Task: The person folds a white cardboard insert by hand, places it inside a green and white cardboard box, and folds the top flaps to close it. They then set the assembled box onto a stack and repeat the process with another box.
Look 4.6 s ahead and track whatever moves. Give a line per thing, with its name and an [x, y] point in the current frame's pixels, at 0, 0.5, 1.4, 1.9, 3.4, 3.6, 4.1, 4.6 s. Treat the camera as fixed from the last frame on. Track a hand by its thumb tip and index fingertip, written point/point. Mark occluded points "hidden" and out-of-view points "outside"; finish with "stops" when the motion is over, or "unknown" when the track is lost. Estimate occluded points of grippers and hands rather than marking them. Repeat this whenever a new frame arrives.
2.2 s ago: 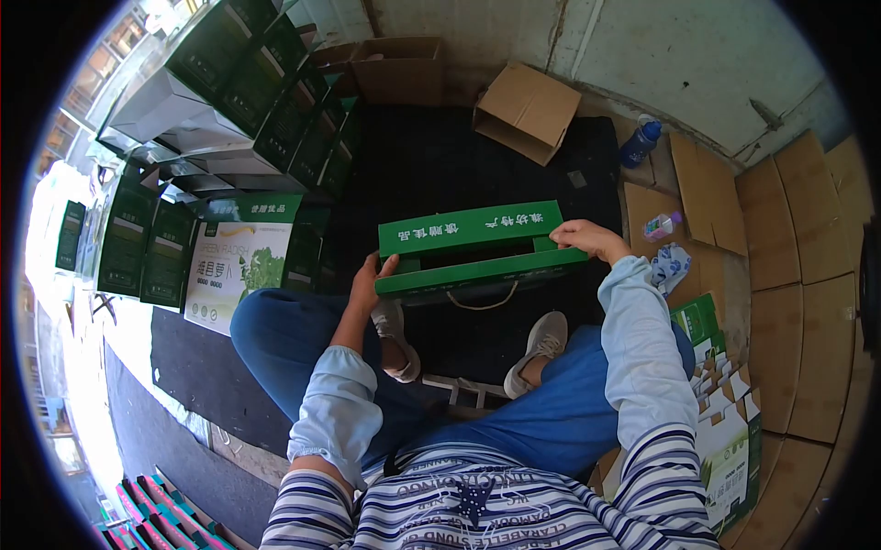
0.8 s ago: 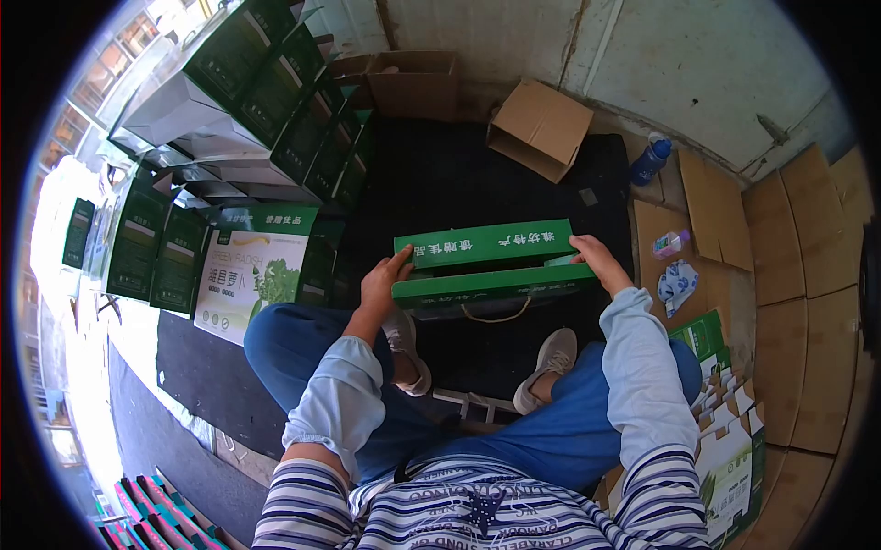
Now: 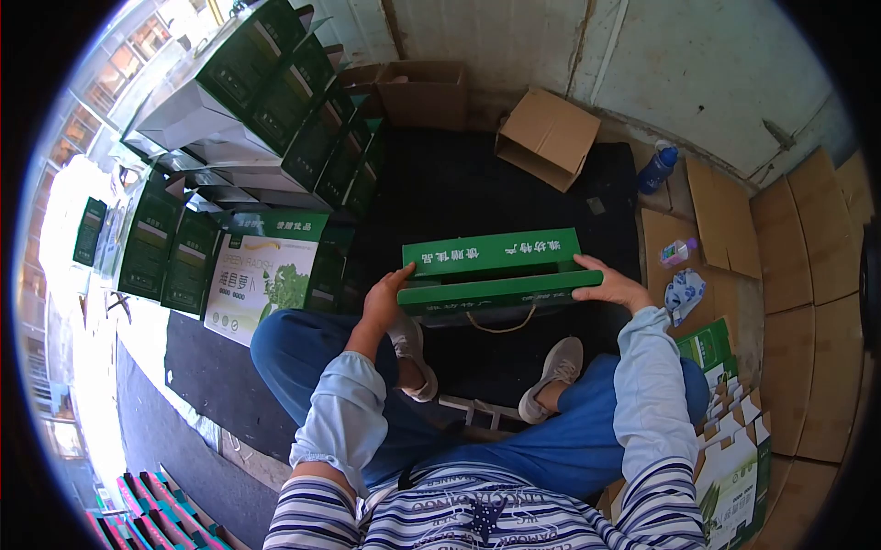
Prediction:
green and white cardboard gift box: [497, 282] [495, 281] [499, 256] [186, 181] [242, 260] [244, 262] [237, 270] [237, 270]
green and white cardboard gift box: [730, 484] [730, 484] [730, 484] [730, 484] [730, 484] [730, 484] [719, 507] [733, 508]
left hand: [407, 285]/[412, 263] [412, 307]/[408, 267] [422, 269]/[405, 252] unknown
right hand: [576, 297]/[576, 255] [569, 283]/[574, 257] [584, 261]/[586, 254] [466, 144]/[431, 155] [581, 423]/[564, 395] [703, 435]/[702, 420] [686, 497]/[684, 491] [730, 499]/[727, 494]

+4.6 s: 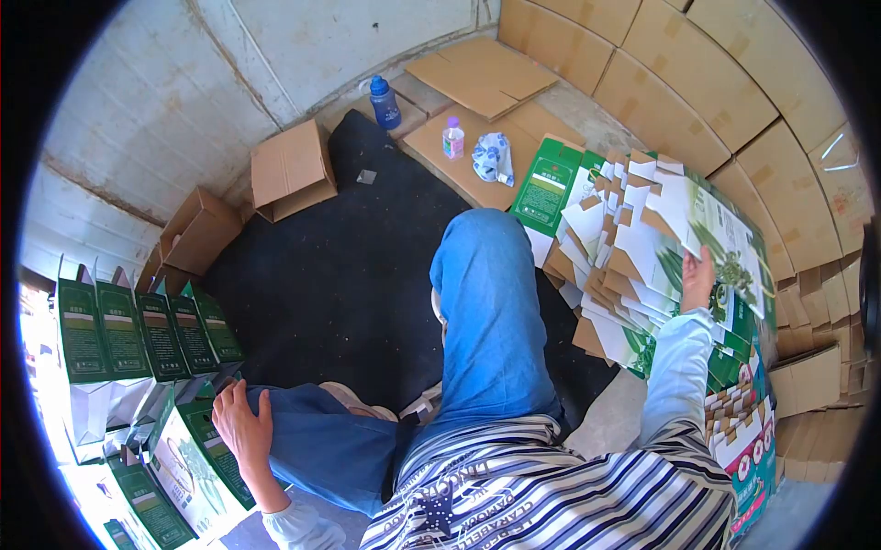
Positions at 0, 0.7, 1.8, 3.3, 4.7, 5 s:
green and white cardboard gift box: [716, 247] [175, 284] [196, 407] [224, 361] [221, 365] [225, 374]
left hand: [261, 394]/[239, 383] [160, 311]/[186, 276] [221, 337]/[220, 316] [356, 503]/[346, 501] [274, 480]/[267, 468] [233, 369]/[209, 350]
right hand: [704, 245]/[698, 245] [435, 207]/[417, 200] [266, 325]/[269, 301] [298, 304]/[287, 290] [286, 310]/[279, 295] [290, 321]/[272, 305]

